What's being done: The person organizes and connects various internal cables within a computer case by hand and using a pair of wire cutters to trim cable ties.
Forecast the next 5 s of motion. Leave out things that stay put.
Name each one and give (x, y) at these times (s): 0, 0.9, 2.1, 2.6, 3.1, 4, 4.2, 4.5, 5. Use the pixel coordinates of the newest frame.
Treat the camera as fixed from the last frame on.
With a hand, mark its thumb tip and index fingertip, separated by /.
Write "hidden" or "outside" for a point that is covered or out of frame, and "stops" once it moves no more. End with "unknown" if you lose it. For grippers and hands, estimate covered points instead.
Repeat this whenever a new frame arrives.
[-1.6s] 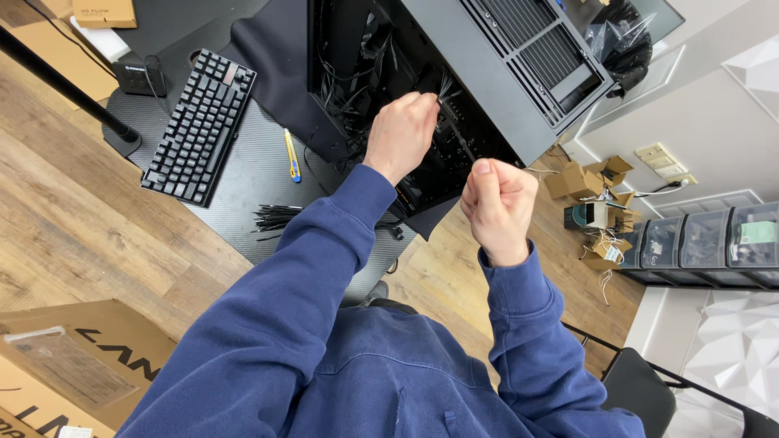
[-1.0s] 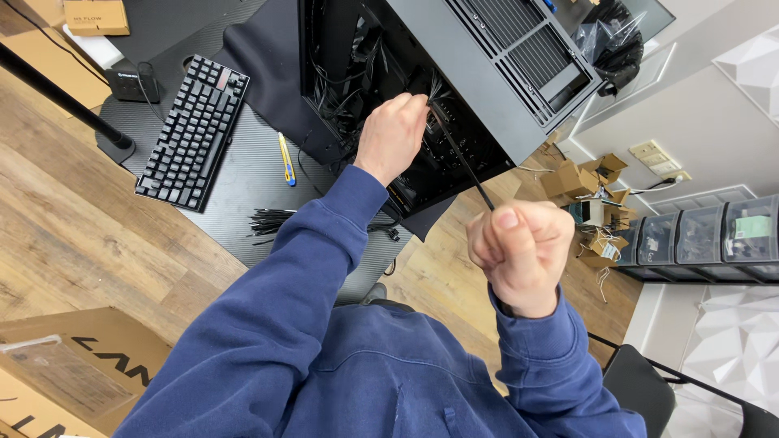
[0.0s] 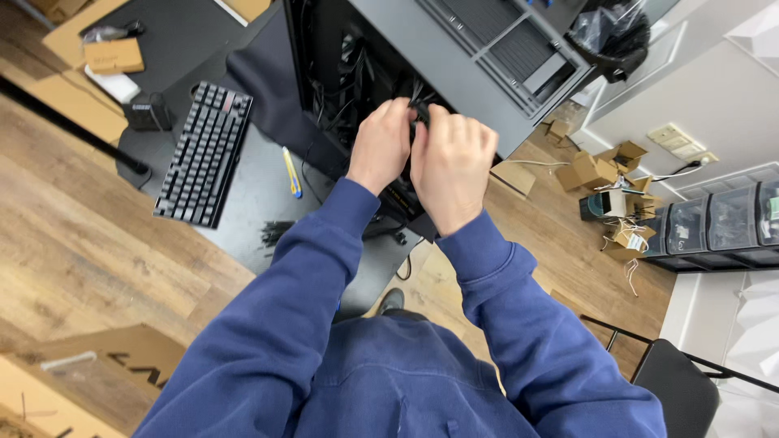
black zip tie: hidden hidden (431, 139) (432, 148) (439, 168) (441, 161) (437, 164) (433, 154) (432, 143)
blue-handled wire cutters: hidden hidden (340, 284) (340, 284) (340, 284) (334, 286) (345, 272) (377, 175) (391, 139)
tied bundle of black cables: (419, 109) (424, 116) (402, 128) (395, 135) (403, 127) stops
left hand: (408, 115)/(412, 111) (417, 94)/(431, 106) (396, 161)/(385, 187) (382, 175)/(377, 178) (347, 270)/(348, 261) (341, 305)/(325, 292) (346, 271)/(354, 272) (386, 189)/(396, 185) (408, 142)/(416, 163)
right hand: (419, 125)/(432, 106) (438, 143)/(444, 179) (441, 155)/(446, 190) (439, 171)/(446, 201) (445, 201)/(452, 230) (451, 207)/(457, 235) (453, 198)/(445, 225) (447, 183)/(429, 181) (448, 174)/(433, 195)

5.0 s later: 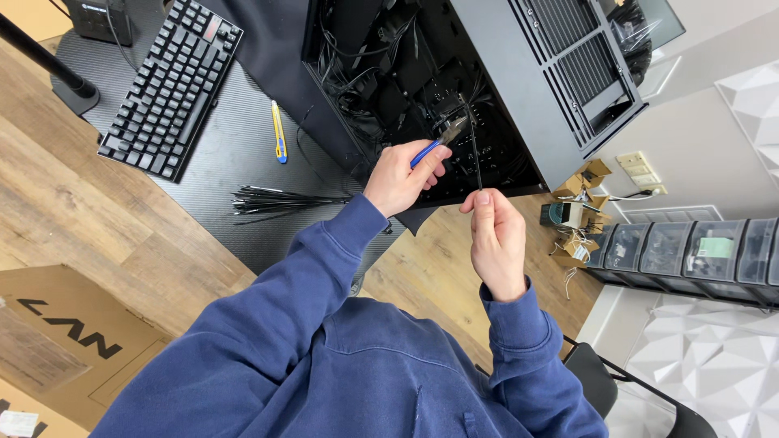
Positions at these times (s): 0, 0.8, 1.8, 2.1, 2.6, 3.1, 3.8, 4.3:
blue-handled wire cutters: (437, 142) (447, 135) (312, 258) (306, 279) (300, 255) stops
left hand: (446, 145)/(446, 169) (450, 140)/(449, 160) (318, 269)/(328, 280) (305, 277)/(316, 284) (300, 266)/(292, 254) (315, 265)/(289, 237) (316, 152)/(306, 123) (313, 120)/(314, 97)

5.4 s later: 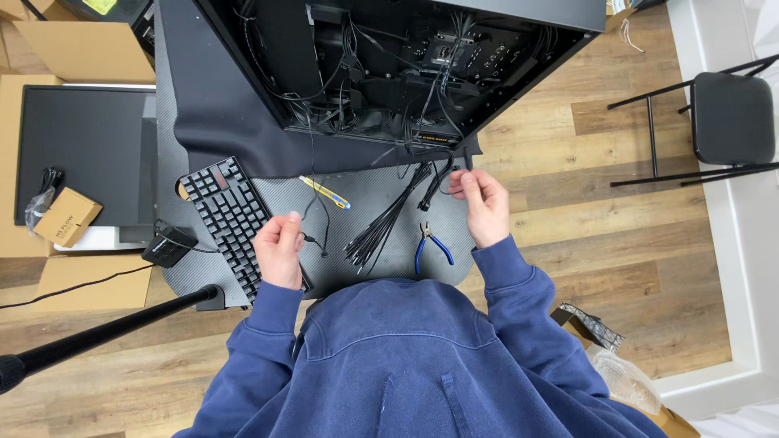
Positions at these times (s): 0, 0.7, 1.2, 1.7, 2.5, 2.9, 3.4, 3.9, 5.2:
tied bundle of black cables: (441, 88) (441, 88) (441, 88) (441, 88) (441, 88) (416, 54) (430, 64) (427, 72) (441, 95)
black cable with flat connector: (349, 55) (349, 55) (349, 55) (349, 55) (349, 55) (349, 55) (349, 55) (364, 44) (355, 50)
thin black wire: (316, 201) (400, 191) (437, 191) (413, 152) (400, 159) stops
left hand: (296, 214)/(301, 227) (393, 248)/(399, 246) (370, 238)/(374, 224) (360, 236)/(368, 233) (356, 231)/(363, 230) (368, 116)/(378, 115) (372, 66)/(370, 75) (374, 48)/(384, 55) (376, 63)/(379, 73)
right hand: (467, 172)/(453, 175) (388, 212)/(400, 184) (427, 205)/(416, 208) (398, 165)/(387, 155) (464, 131)/(476, 111) (417, 60)/(408, 47) (426, 75)/(422, 95) (406, 82)/(405, 58) (435, 110)/(421, 112)

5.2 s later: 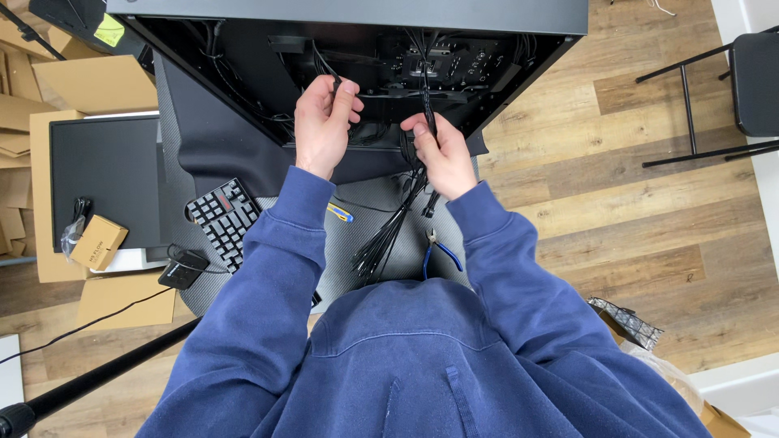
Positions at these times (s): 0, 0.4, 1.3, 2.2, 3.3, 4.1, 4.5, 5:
black cable with flat connector: (331, 73) (333, 75) (330, 74) (328, 76) (334, 71) (325, 83) (328, 85) (316, 87)
left hand: (351, 86)/(356, 94) (350, 83)/(357, 93) (349, 83)/(357, 93) (342, 83)/(336, 78) (380, 66)/(363, 78) (336, 85)/(329, 106) (338, 84)/(344, 77) (329, 82)/(327, 101)
right hand: (418, 126)/(405, 129) (421, 135)/(405, 146) (411, 146)/(402, 164) stops

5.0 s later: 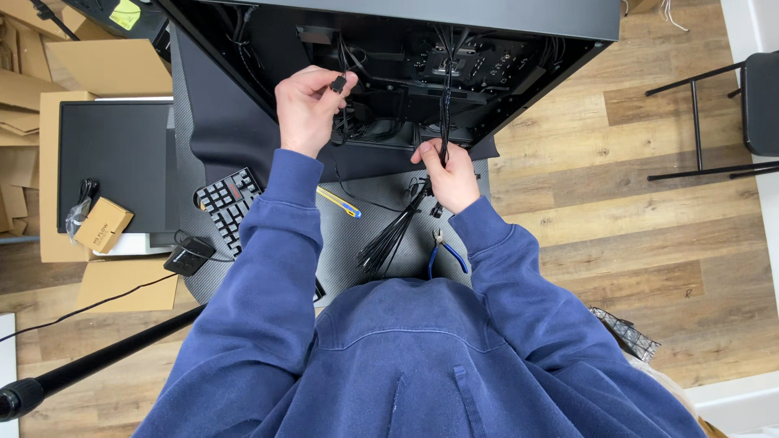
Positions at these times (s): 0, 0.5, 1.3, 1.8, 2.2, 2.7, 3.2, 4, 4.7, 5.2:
tied bundle of black cables: (446, 109) (428, 105) (396, 49) (394, 49) (371, 60) (370, 76) (376, 75) (387, 71) (393, 77) (398, 82)
black cable with flat connector: (340, 80) (343, 74) (343, 60) (343, 60) (343, 60) (343, 60) (343, 60) (343, 60) (343, 60) (372, 93)
left hand: (352, 76)/(348, 95) (327, 84)/(326, 88) (382, 72)/(377, 68) (383, 89)/(394, 82) (421, 122)/(393, 80) (372, 114)/(360, 109) (383, 121)/(380, 121) (372, 120)/(371, 84) (362, 115)/(362, 118) (398, 109)/(399, 102)
right hand: (424, 146)/(414, 163) (411, 152)/(407, 144) (354, 118)/(357, 113) (379, 169)/(382, 160) (399, 204)/(400, 190) (424, 186)/(422, 175) (359, 98)/(373, 95) (377, 94)/(377, 100) (385, 89)/(398, 102) (398, 98)/(410, 109)

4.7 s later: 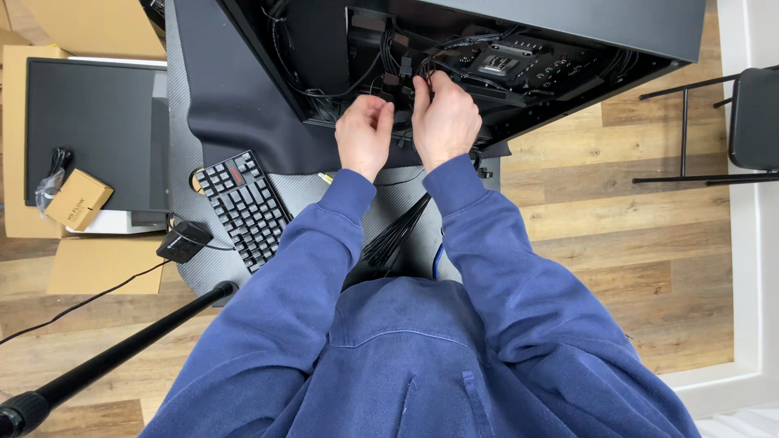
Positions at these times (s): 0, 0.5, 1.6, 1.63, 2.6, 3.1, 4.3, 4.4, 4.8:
tied bundle of black cables: (428, 67) (434, 73) (422, 76) (422, 76) (424, 79) (423, 84) (421, 80) stops
black cable with flat connector: (389, 61) (412, 85) (379, 104) (379, 104) (387, 105) (387, 104) (397, 96) (396, 94) (401, 84)
left hand: (388, 105)/(387, 107) (423, 99)/(425, 92) (379, 125)/(370, 140) (380, 125)/(371, 139) (388, 129)/(386, 139) (388, 132)/(388, 141) (396, 126)/(394, 139) (396, 126)/(393, 139) (407, 119)/(398, 132)
right hand: (419, 80)/(430, 94) (432, 90)/(443, 103) (409, 87)/(420, 95) (409, 85)/(421, 97) (407, 100)/(410, 103) (410, 106)/(417, 103) (421, 118)/(412, 93) (418, 110)/(406, 102) (402, 88)/(413, 113)

